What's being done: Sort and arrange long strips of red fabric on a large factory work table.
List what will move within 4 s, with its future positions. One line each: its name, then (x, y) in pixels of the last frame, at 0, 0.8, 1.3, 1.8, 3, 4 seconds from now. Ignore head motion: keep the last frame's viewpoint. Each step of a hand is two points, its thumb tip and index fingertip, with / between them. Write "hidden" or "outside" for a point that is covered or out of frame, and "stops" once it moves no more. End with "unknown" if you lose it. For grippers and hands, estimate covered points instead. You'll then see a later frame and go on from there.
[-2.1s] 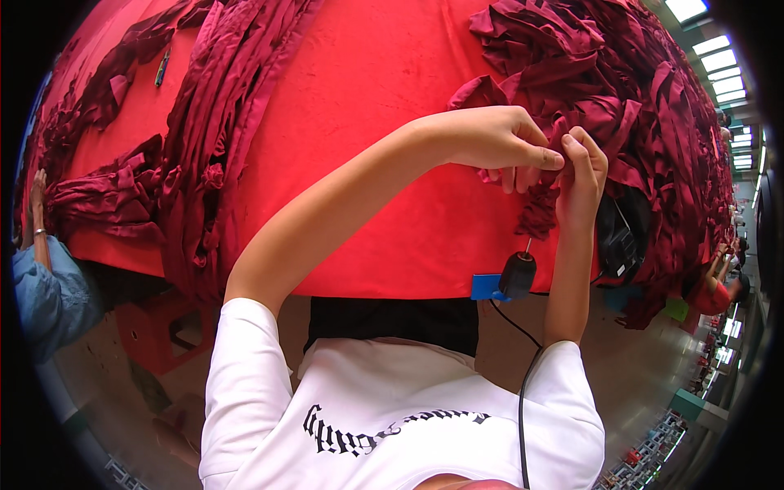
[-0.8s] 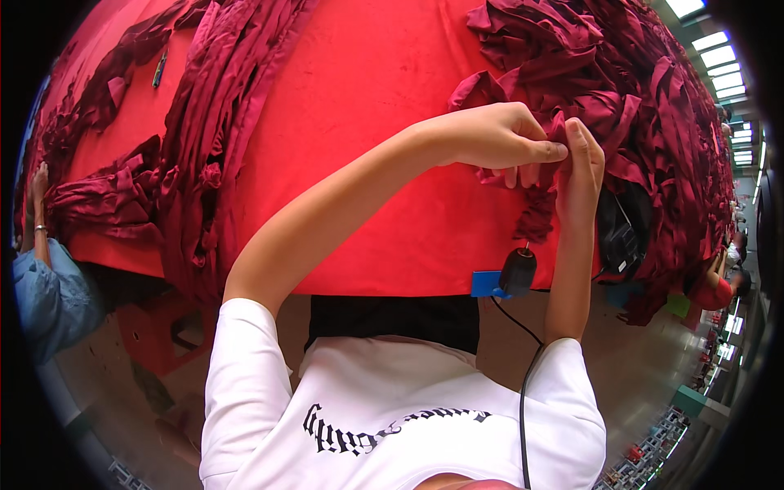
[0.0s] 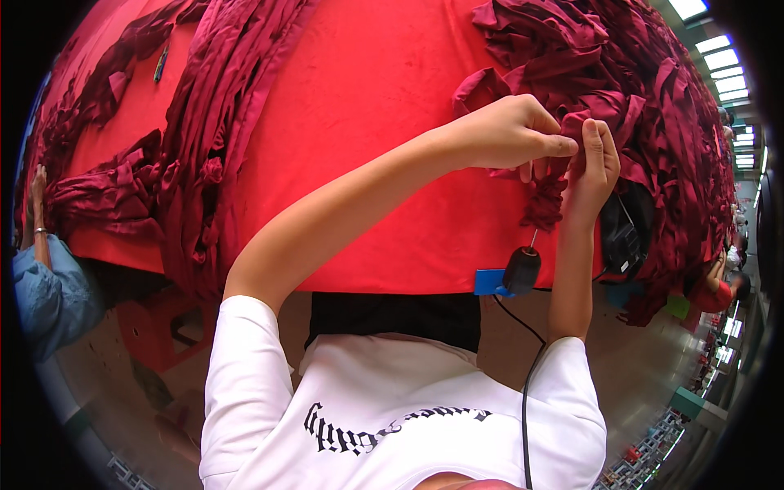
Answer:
long dark red fabric strip: (551, 181) (553, 182) (552, 184) (552, 185) (557, 167) (556, 168)
left hand: (576, 150)/(554, 169) (573, 139)/(549, 170) (571, 149)/(542, 179) (573, 162)/(535, 170) (562, 212)/(511, 195) (537, 175)/(527, 170)

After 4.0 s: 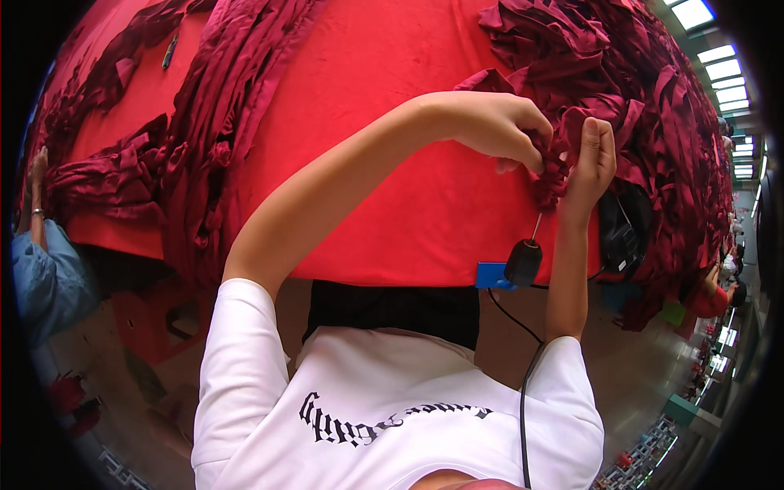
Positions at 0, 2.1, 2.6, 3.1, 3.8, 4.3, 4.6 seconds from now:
long dark red fabric strip: (557, 165) (462, 212) hidden (207, 84) hidden hidden hidden
left hand: (540, 172)/(530, 167) (298, 410)/(299, 420) unknown
right hand: (593, 118)/(579, 133) outside unknown

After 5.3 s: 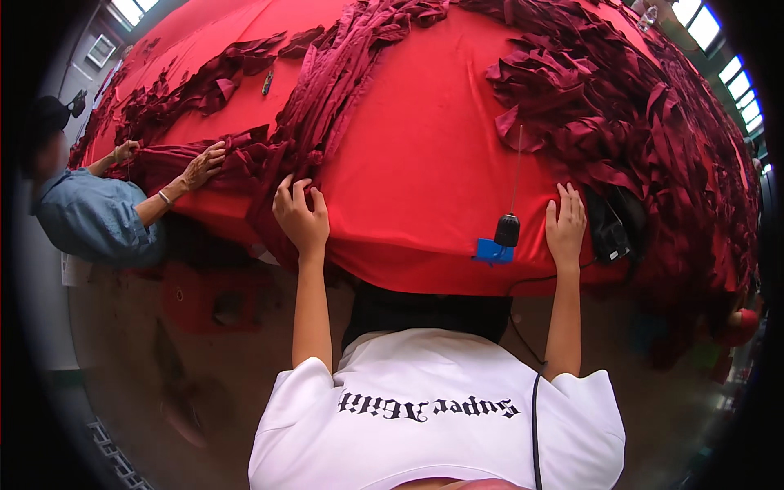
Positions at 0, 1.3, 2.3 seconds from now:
right hand: (553, 204)/(561, 187) (562, 208)/(566, 198) (602, 465)/outside

